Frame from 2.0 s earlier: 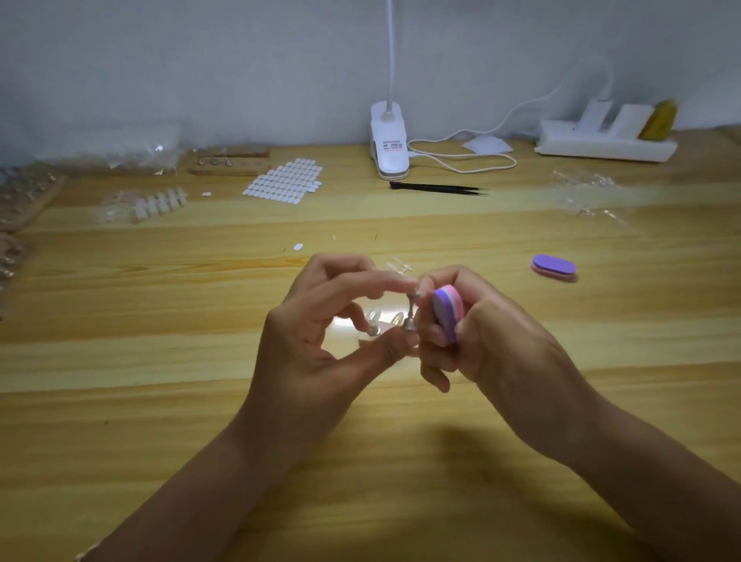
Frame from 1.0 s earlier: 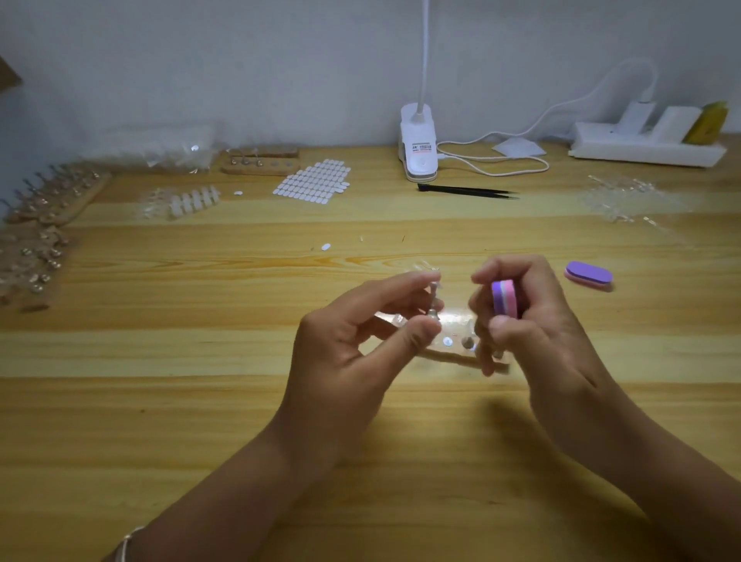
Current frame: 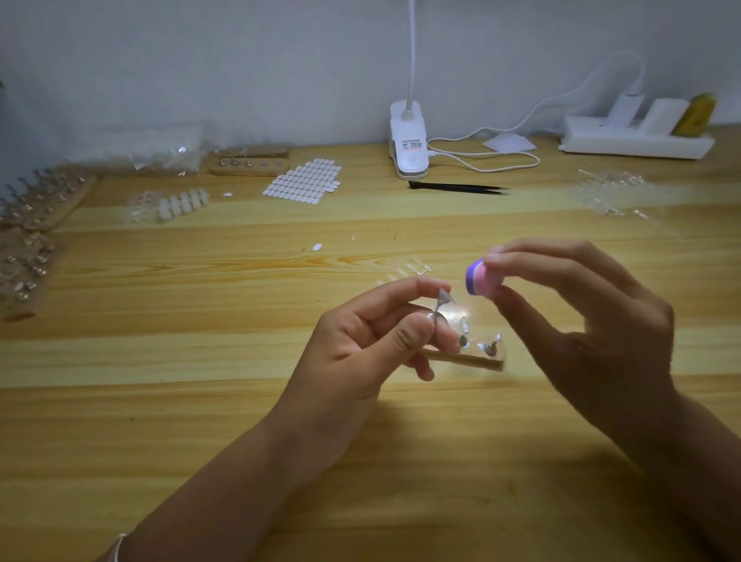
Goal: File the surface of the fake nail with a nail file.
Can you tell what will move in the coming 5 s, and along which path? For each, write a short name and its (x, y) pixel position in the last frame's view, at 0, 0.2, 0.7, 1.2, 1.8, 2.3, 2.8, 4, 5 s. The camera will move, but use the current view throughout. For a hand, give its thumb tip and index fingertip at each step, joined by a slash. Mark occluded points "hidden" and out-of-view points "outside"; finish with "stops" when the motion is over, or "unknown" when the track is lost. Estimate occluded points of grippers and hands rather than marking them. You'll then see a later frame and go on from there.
pink and purple nail buffer: (483, 278) (462, 299) (441, 329) (467, 304) (469, 305) (485, 282) (446, 317) (441, 323) (453, 323)
fake nail on metal stand: (439, 305) (425, 298) (431, 302) (428, 300) (430, 304) (432, 309) hidden hidden (421, 326)
left hand: (429, 314)/(450, 289) (426, 301)/(448, 287) (417, 300)/(451, 304) (412, 300)/(444, 304) (421, 308)/(448, 301) (417, 317)/(454, 309) (436, 323)/(458, 332) (428, 330)/(438, 344) (422, 331)/(422, 367)
right hand: (491, 284)/(489, 258) (475, 296)/(464, 282) (451, 322)/(451, 307) (471, 303)/(476, 290) (470, 302)/(475, 289) (489, 288)/(491, 277) (454, 320)/(452, 293) (467, 317)/(453, 297) (471, 319)/(457, 308)

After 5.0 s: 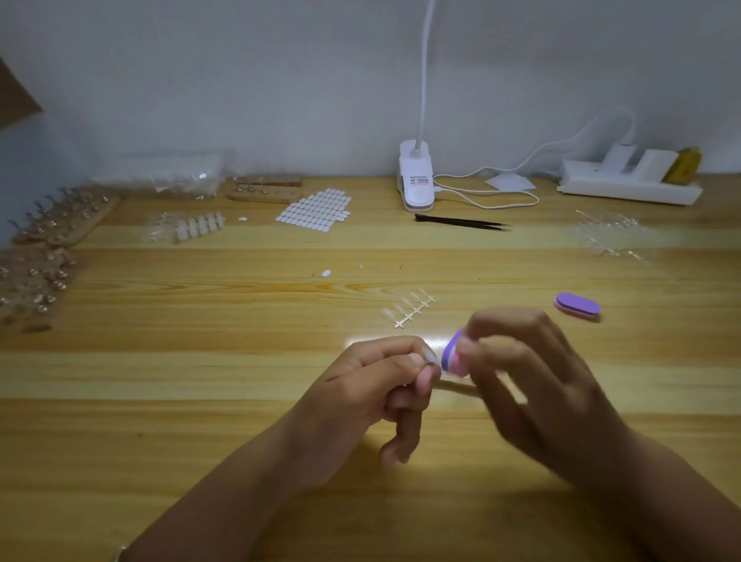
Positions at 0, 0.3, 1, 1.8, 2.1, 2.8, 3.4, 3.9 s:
pink and purple nail buffer: (456, 355) (450, 357) (453, 336) (448, 341) (442, 348) (467, 325) (506, 286) (492, 304)
fake nail on metal stand: (427, 357) (423, 350) (427, 350) (429, 354) (430, 355) (432, 357) (444, 340) (457, 361)
left hand: (428, 361)/(427, 397) (423, 357)/(425, 390) (423, 356)/(432, 375) (422, 358)/(431, 360) (422, 360)/(434, 361) (427, 361)/(438, 361) (449, 339)/(450, 335) (462, 362)/(459, 358)
right hand: (473, 352)/(460, 341) (465, 356)/(457, 344) (477, 336)/(457, 318) (471, 342)/(450, 324) (468, 347)/(447, 326) (483, 329)/(463, 312) (510, 303)/(507, 276) (502, 313)/(490, 290)

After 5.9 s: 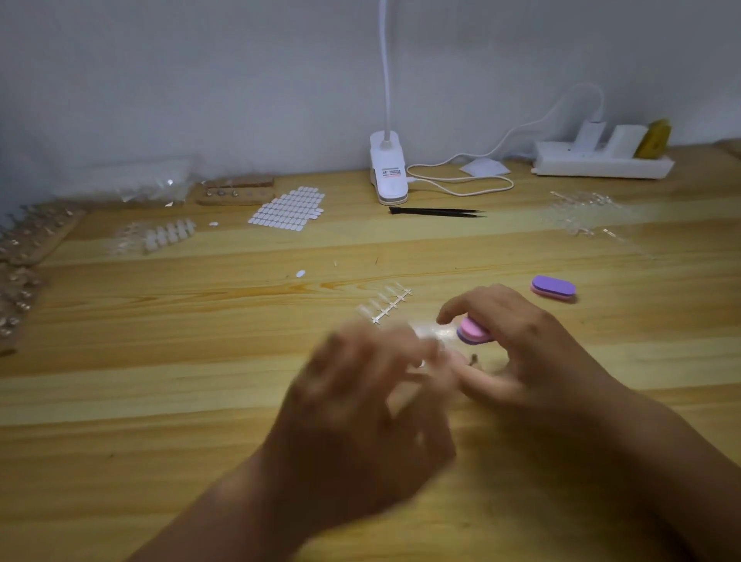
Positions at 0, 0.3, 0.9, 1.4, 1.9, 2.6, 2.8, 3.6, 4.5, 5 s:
pink and purple nail buffer: hidden (481, 343) (501, 332) (455, 324) (462, 327) (466, 330) (451, 340) (483, 312) (479, 319) (457, 350)
fake nail on metal stand: hidden (441, 352) (447, 363) (427, 356) (429, 362) (430, 338) (434, 355) (434, 338) (428, 341) (429, 345)

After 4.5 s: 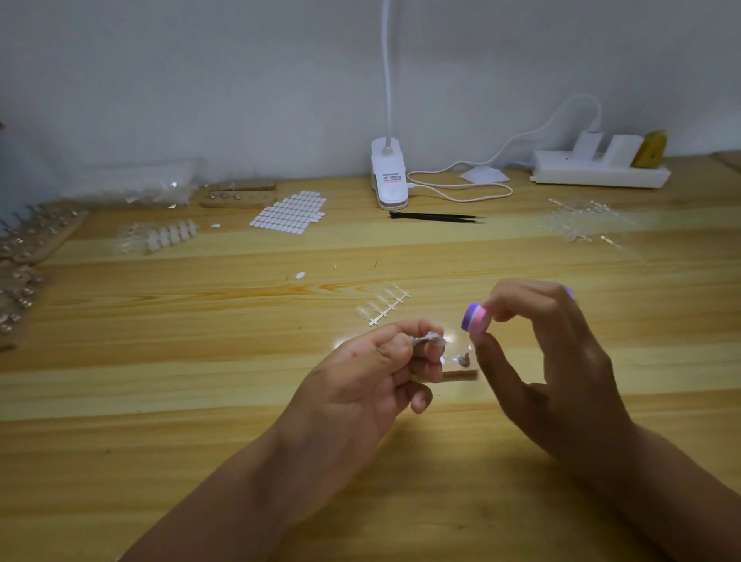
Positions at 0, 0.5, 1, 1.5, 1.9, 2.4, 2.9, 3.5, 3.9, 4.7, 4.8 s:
pink and purple nail buffer: (476, 319) (454, 349) (482, 313) (468, 329) (464, 333) (448, 349) (453, 349) (451, 353) (452, 347) (442, 364) (442, 358)
fake nail on metal stand: (425, 340) (426, 344) (423, 334) (419, 351) (416, 342) (431, 342) (436, 349) (437, 349) (436, 346) (423, 346) (425, 345)
left hand: (412, 344)/(448, 338) (415, 342)/(453, 340) (412, 347)/(443, 329) (399, 348)/(443, 343) (414, 336)/(435, 358) (427, 350)/(441, 355) (436, 357)/(438, 354) (435, 358)/(439, 354) (433, 356)/(440, 357) (417, 349)/(441, 370) (419, 351)/(441, 374)
right hand: (484, 323)/(482, 305) (463, 351)/(459, 335) (486, 323)/(486, 302) (477, 340)/(474, 318) (472, 339)/(465, 320) (461, 354)/(454, 338) (461, 357)/(459, 334) (457, 359)/(456, 341) (459, 353)/(457, 335) (457, 363)/(446, 348) (460, 354)/(447, 343)

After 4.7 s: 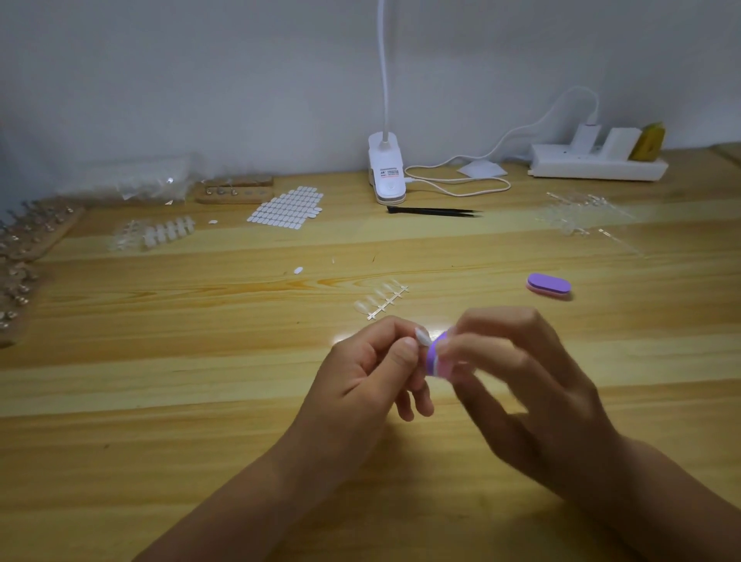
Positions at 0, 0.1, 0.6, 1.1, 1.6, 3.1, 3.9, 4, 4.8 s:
pink and purple nail buffer: (440, 356) (440, 350) (437, 353) (469, 328) (453, 324) (428, 362) (442, 345) (431, 360) (463, 334)
left hand: (415, 341)/(439, 362) (417, 342)/(439, 365) (422, 349)/(440, 376) (411, 340)/(433, 364) (410, 330)/(432, 355) (421, 344)/(439, 366) (420, 341)/(436, 370) (425, 344)/(442, 374) (419, 343)/(435, 376)
right hand: (455, 354)/(444, 339) (458, 346)/(445, 335) (455, 349)/(439, 334) (475, 345)/(493, 309) (460, 354)/(473, 309) (454, 346)/(437, 319) (461, 340)/(448, 307) (457, 346)/(436, 320) (478, 334)/(464, 300)

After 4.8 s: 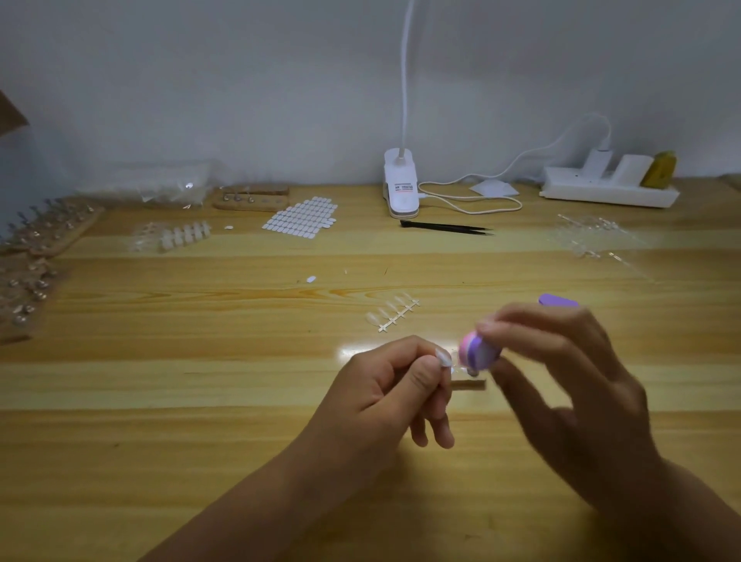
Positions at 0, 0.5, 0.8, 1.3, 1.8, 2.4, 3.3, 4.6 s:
pink and purple nail buffer: (478, 351) (474, 340) (477, 342) (442, 396) (481, 348) (475, 341) (468, 340) (501, 356)
fake nail on metal stand: (443, 358) (439, 352) (445, 355) (444, 355) (444, 356) (438, 351) (429, 350) (460, 366)
left hand: (433, 358)/(449, 392) (432, 356)/(447, 387) (436, 357)/(450, 389) (446, 363)/(464, 386) (439, 353)/(451, 384) (434, 352)/(446, 385) (430, 349)/(441, 378) (465, 387)/(453, 353)
right hand: (492, 351)/(480, 318) (488, 347)/(482, 313) (494, 346)/(478, 318) (469, 379)/(448, 352) (493, 345)/(477, 315) (490, 344)/(477, 314) (482, 343)/(480, 311) (460, 360)/(456, 363)

